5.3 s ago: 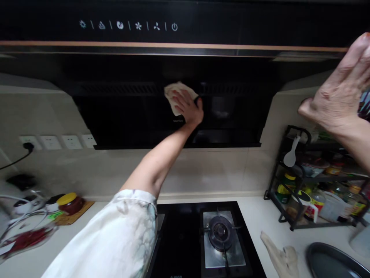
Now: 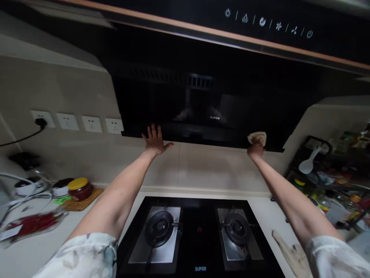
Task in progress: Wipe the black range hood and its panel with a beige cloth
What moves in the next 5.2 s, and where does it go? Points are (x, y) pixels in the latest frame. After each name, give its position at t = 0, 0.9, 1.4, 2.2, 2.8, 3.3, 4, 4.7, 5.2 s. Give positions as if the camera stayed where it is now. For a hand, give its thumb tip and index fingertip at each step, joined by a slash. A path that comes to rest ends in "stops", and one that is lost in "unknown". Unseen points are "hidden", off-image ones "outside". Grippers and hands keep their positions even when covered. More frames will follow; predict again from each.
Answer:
beige cloth: (257, 138) (269, 136) (220, 140) (187, 136) (161, 132) (217, 140) (180, 127) (135, 129) (136, 134)
left hand: (172, 141)/(157, 126) (167, 140)/(153, 127) (168, 138)/(153, 126) (167, 142)/(153, 127) (149, 153)/(151, 130) (148, 154)/(150, 130) (145, 164)/(149, 143) (119, 186)/(122, 170) (126, 187)/(129, 178)
right hand: (251, 142)/(254, 136) (257, 136)/(258, 129) (225, 149)/(218, 144) unknown

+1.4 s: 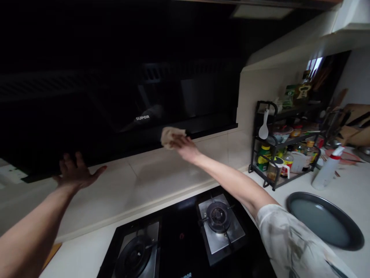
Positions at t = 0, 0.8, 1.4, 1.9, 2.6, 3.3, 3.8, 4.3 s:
beige cloth: (172, 137) (129, 148) (91, 156) (169, 139) (117, 140) (53, 164) (57, 170) (105, 158)
left hand: (101, 160)/(77, 152) (107, 164)/(79, 153) (89, 185)/(79, 157) (86, 187)/(76, 159) (85, 201)/(81, 175) (54, 243)/(56, 221) (68, 238)/(74, 223) (85, 229)/(91, 219)

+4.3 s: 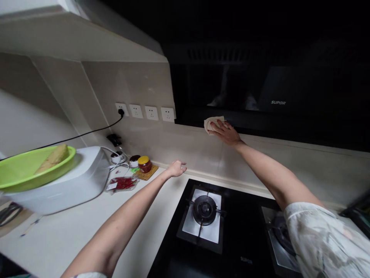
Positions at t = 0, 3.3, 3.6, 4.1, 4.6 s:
beige cloth: (213, 124) outside (297, 129) (232, 124) (208, 149)
right hand: (219, 133)/(207, 130) (353, 149)/(358, 140) (283, 141)/(285, 131) (227, 139)/(223, 127) (261, 136)/(258, 124)

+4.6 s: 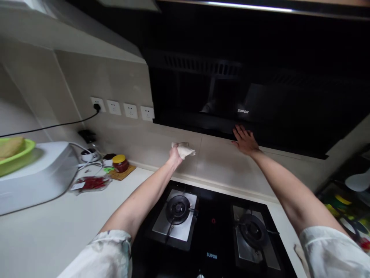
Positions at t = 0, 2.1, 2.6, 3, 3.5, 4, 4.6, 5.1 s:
beige cloth: (184, 150) (153, 113) (151, 111) (173, 103) (201, 92) (151, 62) (245, 84) (149, 73)
left hand: (179, 135)/(184, 139) (159, 113)/(156, 109) (163, 107)/(161, 108) unknown

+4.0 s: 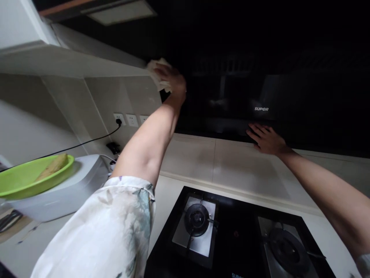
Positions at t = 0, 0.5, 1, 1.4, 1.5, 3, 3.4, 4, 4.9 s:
beige cloth: (160, 73) (262, 78) (159, 84) (172, 101) (206, 103) hidden (223, 144) (161, 123) (185, 126)
left hand: (189, 68)/(196, 84) (255, 97)/(272, 85) (181, 89)/(168, 79) (190, 101)/(177, 95) (222, 116)/(217, 102) (179, 132)/(168, 119) (228, 148)/(232, 132) (163, 130)/(161, 122) (186, 137)/(194, 128)

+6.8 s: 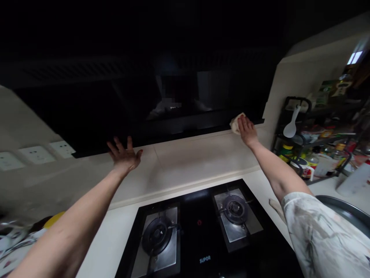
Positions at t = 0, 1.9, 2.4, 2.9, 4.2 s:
beige cloth: (238, 124) (180, 111) (166, 99) (148, 83) (140, 74)
left hand: (140, 149)/(127, 138) (143, 152)/(126, 138) (145, 153)/(127, 138) (146, 153)/(129, 137) (148, 154)/(132, 137)
right hand: (241, 128)/(238, 119) (187, 118)/(181, 110) unknown

